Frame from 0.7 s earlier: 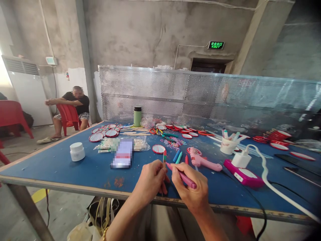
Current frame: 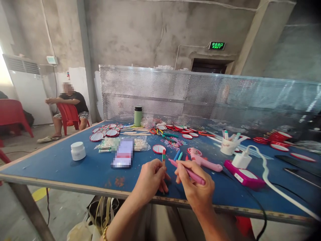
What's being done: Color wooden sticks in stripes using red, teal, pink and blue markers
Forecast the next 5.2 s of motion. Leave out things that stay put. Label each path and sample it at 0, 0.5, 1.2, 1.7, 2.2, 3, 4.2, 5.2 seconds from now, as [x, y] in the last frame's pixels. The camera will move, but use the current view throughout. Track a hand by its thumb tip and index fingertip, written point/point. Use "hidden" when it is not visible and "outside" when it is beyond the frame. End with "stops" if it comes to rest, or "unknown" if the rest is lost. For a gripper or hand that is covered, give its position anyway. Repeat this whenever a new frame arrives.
right hand: [180, 164]/[176, 165] [186, 164]/[181, 164] [181, 165]/[175, 166] [178, 168]/[172, 168] stops

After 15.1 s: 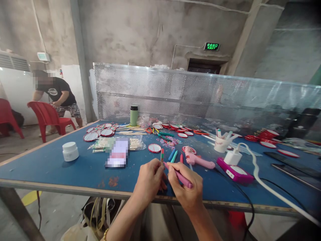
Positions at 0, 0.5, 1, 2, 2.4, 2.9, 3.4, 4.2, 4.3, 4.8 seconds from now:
pink marker: [178, 175] hidden hidden [185, 175] [186, 176] [182, 177] stops

